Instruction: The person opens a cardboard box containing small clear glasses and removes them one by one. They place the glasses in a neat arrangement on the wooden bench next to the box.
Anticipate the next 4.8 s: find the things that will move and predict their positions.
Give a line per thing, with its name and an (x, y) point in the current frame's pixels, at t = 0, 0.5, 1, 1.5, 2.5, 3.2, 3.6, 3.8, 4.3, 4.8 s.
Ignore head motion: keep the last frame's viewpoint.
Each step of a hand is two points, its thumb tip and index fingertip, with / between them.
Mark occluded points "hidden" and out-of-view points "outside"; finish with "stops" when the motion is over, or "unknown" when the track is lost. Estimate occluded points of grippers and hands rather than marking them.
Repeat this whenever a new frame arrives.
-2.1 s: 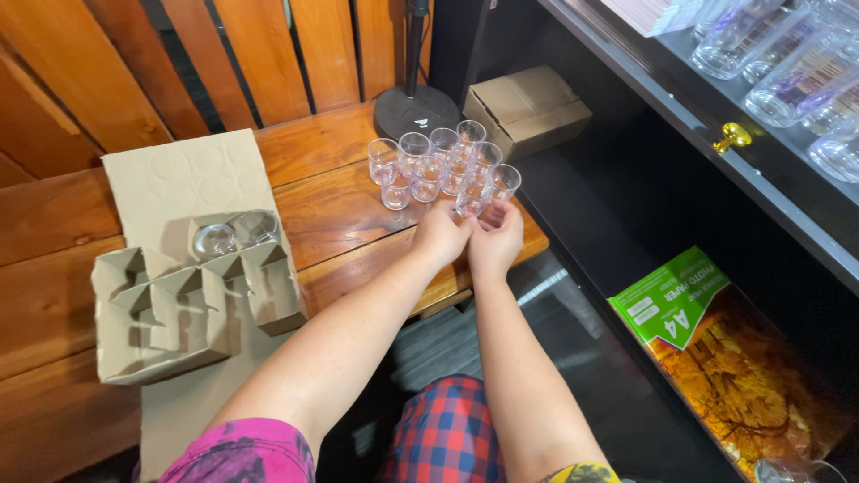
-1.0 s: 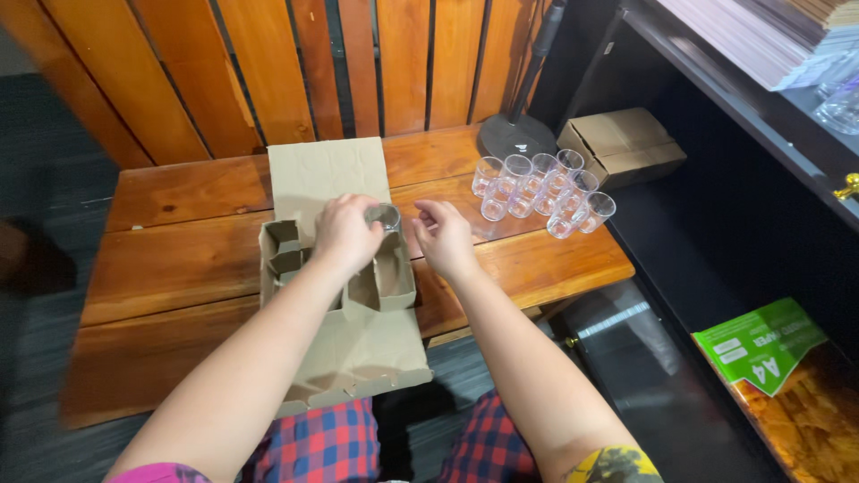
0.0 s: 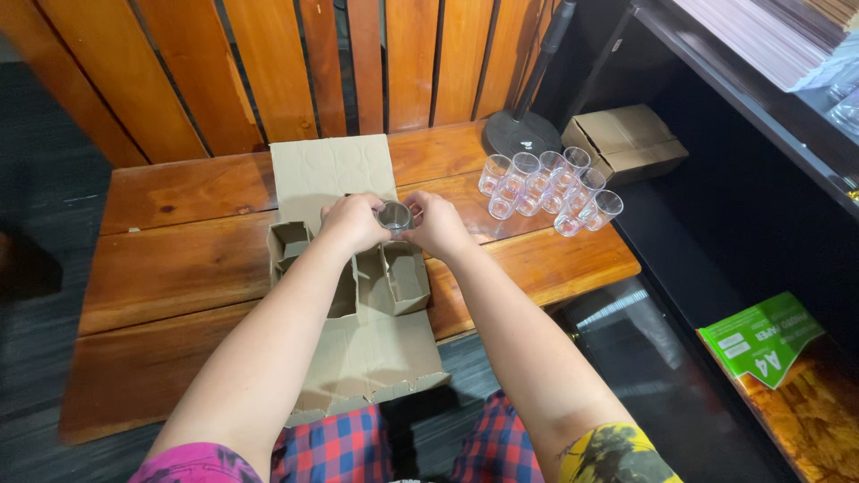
small clear glass: (393, 216) (406, 198) (474, 209) (544, 220) stops
left hand: (392, 236)/(384, 212) (404, 222)/(393, 185) (476, 225)/(467, 188) (544, 237)/(538, 206) (553, 234)/(533, 215) (557, 239)/(533, 216) (554, 264)/(536, 246) (501, 261)/(493, 245) (349, 228)/(348, 218) (344, 232)/(345, 213)
right hand: (400, 241)/(404, 208) (411, 221)/(420, 178) (476, 227)/(494, 194) (546, 237)/(571, 212) (552, 238)/(573, 222) (554, 240)/(573, 224) (566, 241)/(580, 241) (565, 242)/(576, 244) (457, 238)/(458, 232) (362, 236)/(367, 216)

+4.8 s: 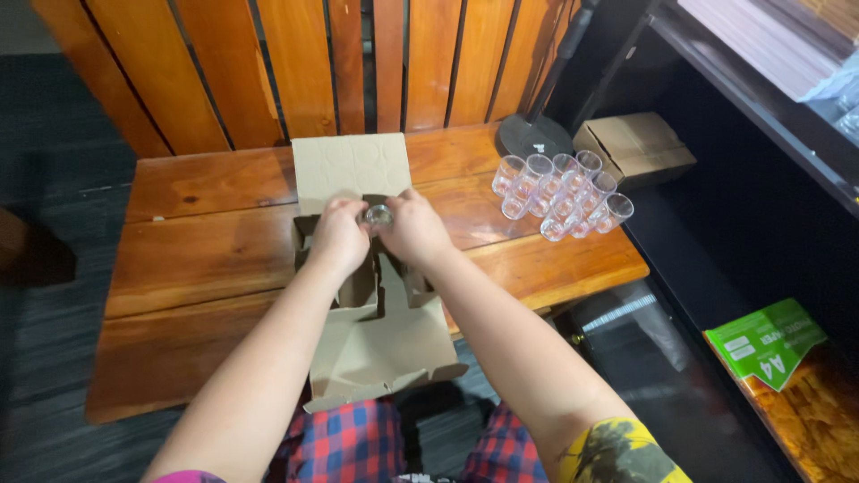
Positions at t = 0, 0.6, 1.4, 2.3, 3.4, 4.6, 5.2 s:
small clear glass: (377, 216) (376, 215) (432, 195) (521, 213) (537, 213) (530, 224) (530, 224)
left hand: (364, 227)/(365, 208) (357, 208)/(364, 203) (426, 195)/(394, 190) (528, 248)/(518, 206) (542, 240)/(527, 207) (434, 302)/(429, 269) (308, 431)/(284, 444)
right hand: (382, 230)/(388, 211) (372, 235)/(386, 210) (433, 207)/(453, 181) (521, 243)/(538, 227) (531, 239)/(540, 228) (536, 246)/(542, 247) (470, 384)/(487, 386)

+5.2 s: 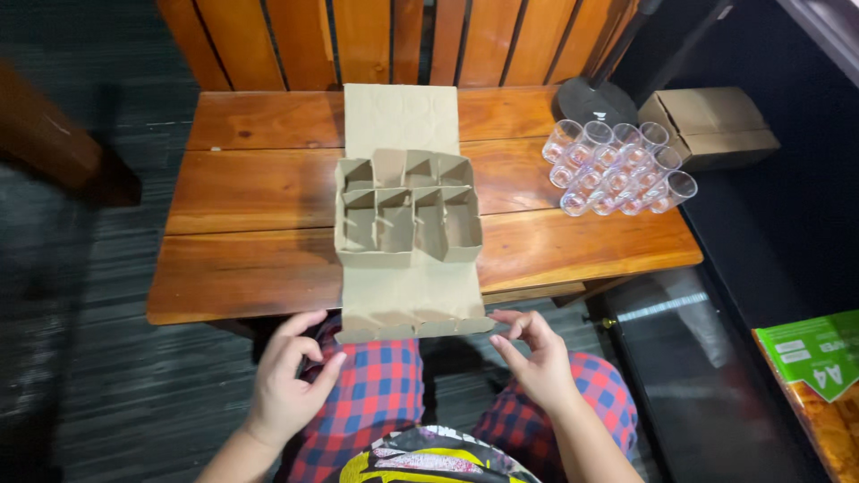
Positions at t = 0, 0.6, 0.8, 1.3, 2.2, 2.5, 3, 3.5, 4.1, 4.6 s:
cardboard box with dividers: (407, 215) (403, 214) (405, 209) (404, 204) (413, 226) (414, 226) (417, 239) (420, 241) (433, 252) (449, 234)
left hand: (338, 354)/(316, 362) (354, 331)/(345, 300) (364, 281)/(345, 240) (360, 218)/(348, 224) (326, 173)/(312, 175) (325, 124)/(349, 137) (318, 164)/(344, 183) (367, 209)/(349, 188) (376, 233)/(375, 207) (413, 277)/(405, 228)
right hand: (495, 339)/(513, 343) (474, 316)/(476, 291) (471, 271)/(476, 239) (462, 209)/(466, 212) (538, 264)/(536, 260) (492, 299)/(498, 296) (487, 295)/(500, 281) (488, 296)/(500, 283) (472, 298)/(476, 303) (495, 275)/(512, 252)

